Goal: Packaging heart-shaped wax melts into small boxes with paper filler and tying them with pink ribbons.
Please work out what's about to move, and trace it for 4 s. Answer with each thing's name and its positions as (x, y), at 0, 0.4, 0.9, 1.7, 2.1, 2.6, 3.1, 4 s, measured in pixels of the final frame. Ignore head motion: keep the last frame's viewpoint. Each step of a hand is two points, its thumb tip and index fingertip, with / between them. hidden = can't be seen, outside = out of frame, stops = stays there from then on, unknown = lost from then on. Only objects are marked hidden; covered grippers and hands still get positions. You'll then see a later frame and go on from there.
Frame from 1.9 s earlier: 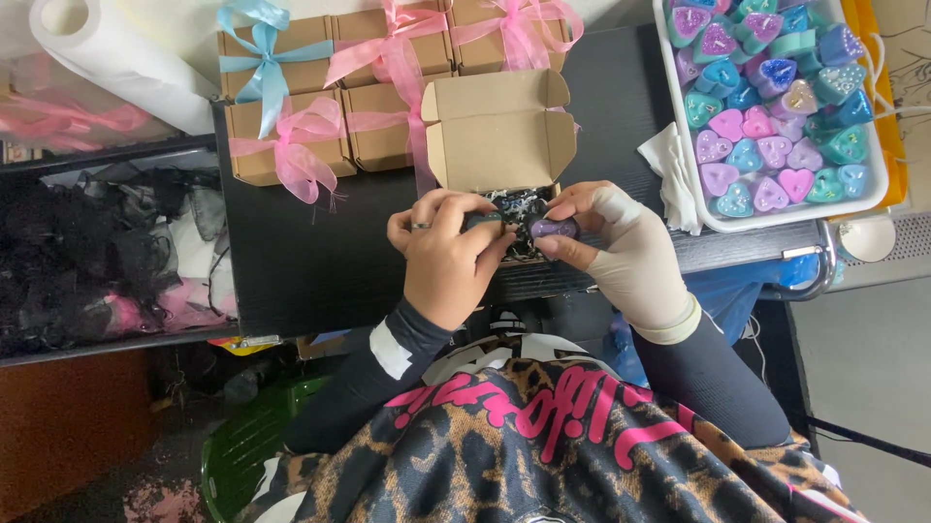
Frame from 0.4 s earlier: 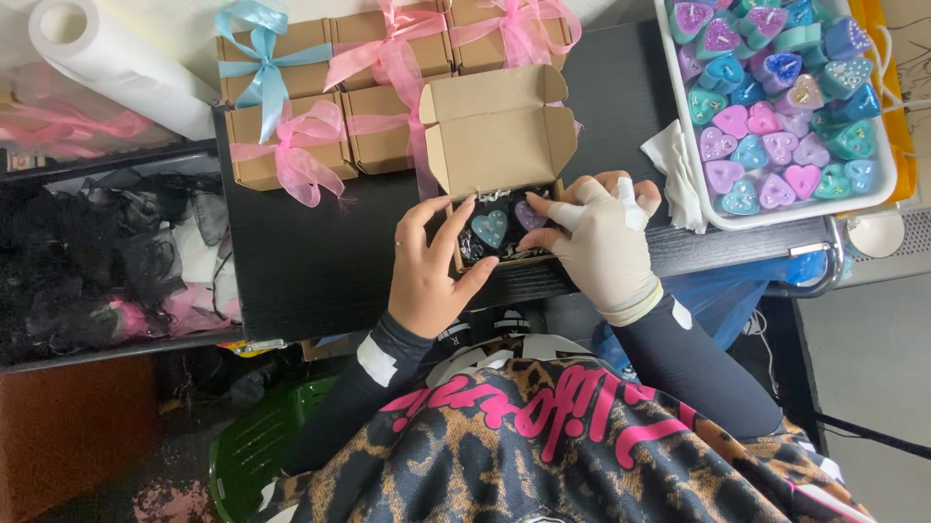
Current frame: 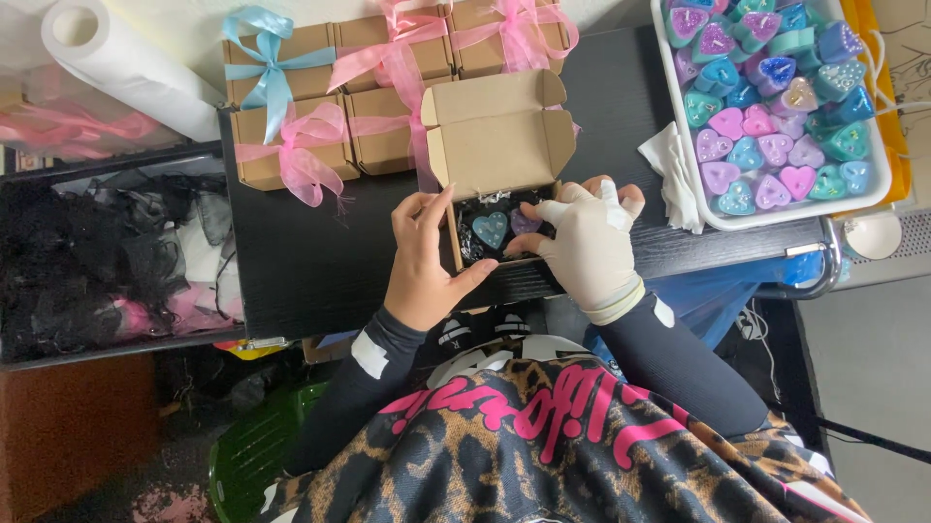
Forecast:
small cardboard box: (502, 200) (504, 201) (513, 211) (507, 248) (510, 266) (512, 256) (503, 267) (542, 236)
teal heart wax melt: (490, 230) (490, 230) (490, 230) (487, 250) hidden hidden hidden hidden
purple heart wax melt: (524, 222) (530, 235) (530, 235) (533, 254) hidden hidden hidden hidden
left hand: (493, 263)/(447, 189) (491, 259)/(429, 183) (508, 286)/(438, 173) (491, 288)/(459, 200) (494, 304)/(470, 231) (496, 290)/(438, 204) (487, 295)/(463, 263) (537, 283)/(524, 200)
right hand: (510, 253)/(530, 212) (546, 228)/(564, 168) (560, 265)/(587, 143) (535, 320)/(578, 226) (543, 303)/(555, 236) (539, 287)/(599, 188) (545, 300)/(552, 264) (685, 308)/(764, 320)

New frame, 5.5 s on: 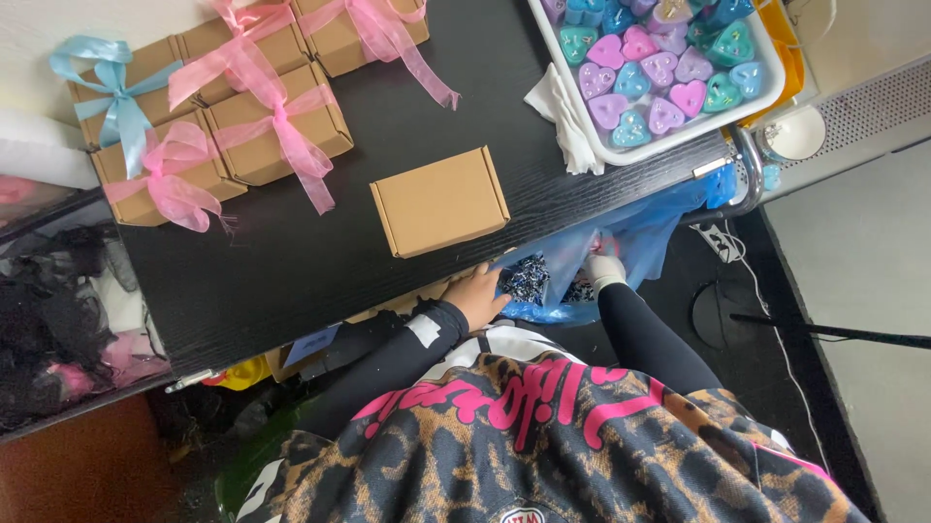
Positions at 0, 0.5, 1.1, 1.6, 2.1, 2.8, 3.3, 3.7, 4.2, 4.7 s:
small cardboard box: (441, 202) (441, 202) (441, 202) (441, 202) (441, 202) (441, 202) (421, 227) (412, 285) (437, 282) (425, 242)
pink satin ribbon: (601, 247) (594, 248) (552, 304) (488, 305) (410, 323) (357, 309) (366, 325) (395, 298) (433, 262) (471, 226)
blue plastic bag: (582, 266) (580, 264) (577, 265) (444, 338) stops
left hand: (507, 299)/(499, 267) (505, 289)/(499, 264) (506, 294)/(515, 258) (456, 336)/(461, 334) (421, 333)/(400, 283) (306, 332)/(321, 335) (338, 302)/(389, 275) (353, 305)/(373, 278) (381, 290)/(382, 260) (387, 234)/(328, 195)
right hand: (590, 243)/(590, 256) (600, 256)/(599, 243) (616, 312)/(600, 310) (531, 323)/(521, 318) (441, 336)/(421, 328) (472, 255)/(457, 165) (432, 292)/(456, 199) (471, 291)/(458, 210) (435, 244)/(411, 209) (469, 204)/(453, 163)

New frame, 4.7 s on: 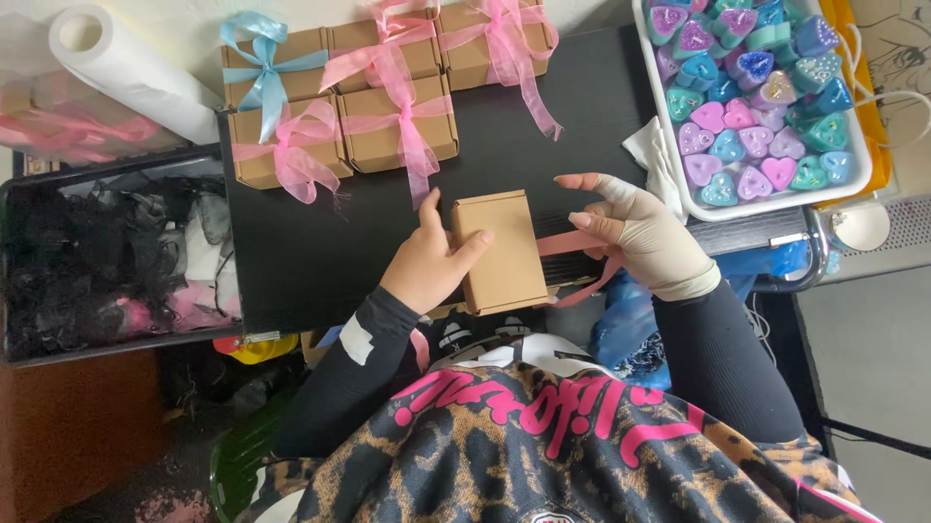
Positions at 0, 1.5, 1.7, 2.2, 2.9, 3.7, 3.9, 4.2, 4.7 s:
small cardboard box: (499, 253) (511, 261) (510, 261) (510, 261) (507, 244) (546, 261) (552, 254) stops
pink satin ribbon: (570, 244) (595, 237) (597, 238) (598, 259) (580, 229) (536, 260) stops
left hand: (485, 238)/(429, 193) (545, 325)/(550, 217) (545, 324)/(555, 228) (551, 317)/(553, 230) (538, 266)/(555, 218) (528, 256)/(529, 212) (513, 266)/(528, 221) (512, 257)/(524, 219) (520, 247)/(527, 218)
right hand: (576, 224)/(562, 184) (650, 180)/(603, 192) (653, 184)/(609, 198) (672, 257)/(684, 166) (516, 319)/(505, 304) (566, 215)/(562, 212) (570, 216)/(574, 208) (572, 271)/(603, 279) (591, 286)/(595, 304)

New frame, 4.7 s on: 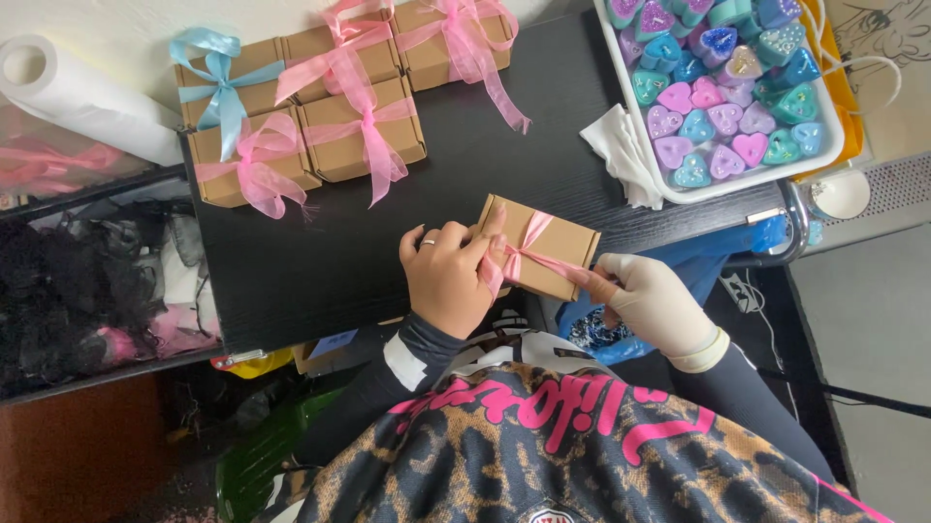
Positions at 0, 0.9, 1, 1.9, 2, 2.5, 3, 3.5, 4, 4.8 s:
small cardboard box: (534, 248) (568, 289) (576, 291) (461, 300) (461, 306) (476, 312) (475, 300) (463, 259) (492, 284) (482, 248)
pink satin ribbon: (518, 253) (563, 301) (572, 303) (455, 313) (451, 320) (464, 322) (462, 308) (453, 267) (473, 287) (479, 241)
left hand: (499, 243)/(503, 213) (426, 323)/(450, 319) (430, 342)/(450, 334) (399, 305)/(440, 268) (397, 305)/(447, 272) (400, 301)/(455, 285) (404, 279)/(455, 267) (436, 249)/(437, 226) (462, 263)/(470, 236) (466, 239)/(432, 192)
right hand: (573, 277)/(580, 295) (638, 283)/(652, 304) (647, 281)/(659, 302) (537, 301)/(549, 309) (539, 309)/(546, 314) (547, 320)/(528, 310) (547, 305)/(552, 303) (542, 277)/(565, 284) (557, 318)/(534, 298) (531, 248)/(542, 264)

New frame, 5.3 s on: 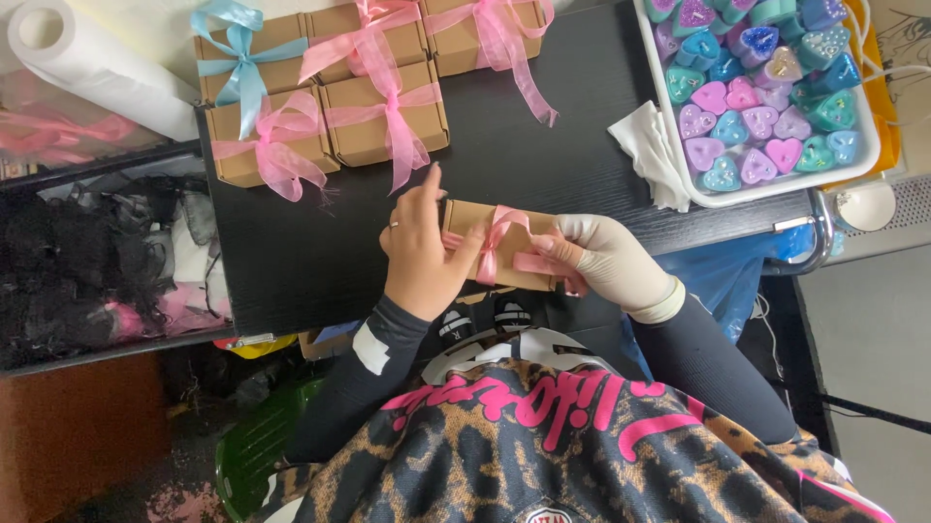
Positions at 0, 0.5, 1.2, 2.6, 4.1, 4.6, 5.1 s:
small cardboard box: (502, 247) (497, 248) (493, 257) (506, 250) (515, 253) stops
pink satin ribbon: (498, 237) (501, 236) (480, 253) (502, 248) (518, 250) stops
left hand: (479, 228)/(435, 172) (537, 306)/(527, 269) (421, 195)/(394, 158) (495, 255)/(480, 264) (523, 290)/(510, 243) (499, 265)/(454, 241) (461, 274)/(448, 284)
right hand: (542, 238)/(525, 248) (544, 236)/(537, 257) (541, 246)/(544, 273) (528, 305)/(555, 297) (635, 271)/(612, 301) (544, 276)/(547, 262) (551, 249)/(547, 234)

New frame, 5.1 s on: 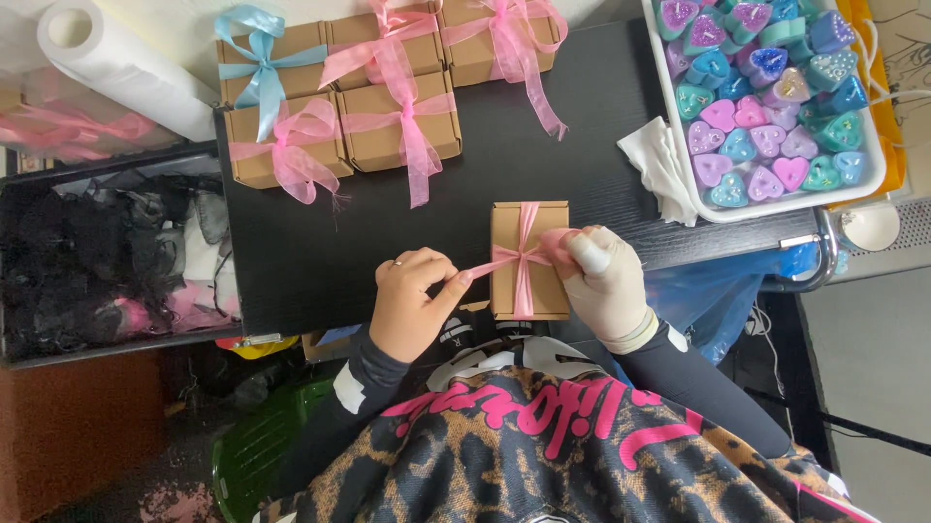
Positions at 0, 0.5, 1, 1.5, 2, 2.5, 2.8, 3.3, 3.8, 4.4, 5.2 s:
small cardboard box: (529, 260) (521, 257) (510, 248) (512, 248) (507, 249) (502, 251) (501, 252) (505, 252) (519, 267) stops
pink satin ribbon: (524, 256) (514, 252) (498, 243) (502, 240) (499, 241) (494, 245) (495, 246) (508, 249) (519, 259) (537, 265) (526, 265)
left hand: (467, 277)/(454, 287) (446, 256)/(432, 260) (514, 382)/(523, 340) (475, 262)/(457, 264) (453, 243)/(455, 230) (449, 279)/(453, 297) (449, 257)/(455, 259) (491, 259)/(508, 239) (510, 275)/(513, 277) (516, 268)/(522, 272) (515, 268)/(509, 253)
right hand: (557, 254)/(554, 239) (539, 277)/(533, 272) (530, 263)/(521, 259) (530, 261)/(523, 259) (529, 262)/(521, 261) (528, 262)/(516, 261) (528, 266)/(516, 265) (533, 269)/(522, 265) (540, 254)/(531, 248) (707, 291)/(667, 302) (554, 266)/(559, 231)

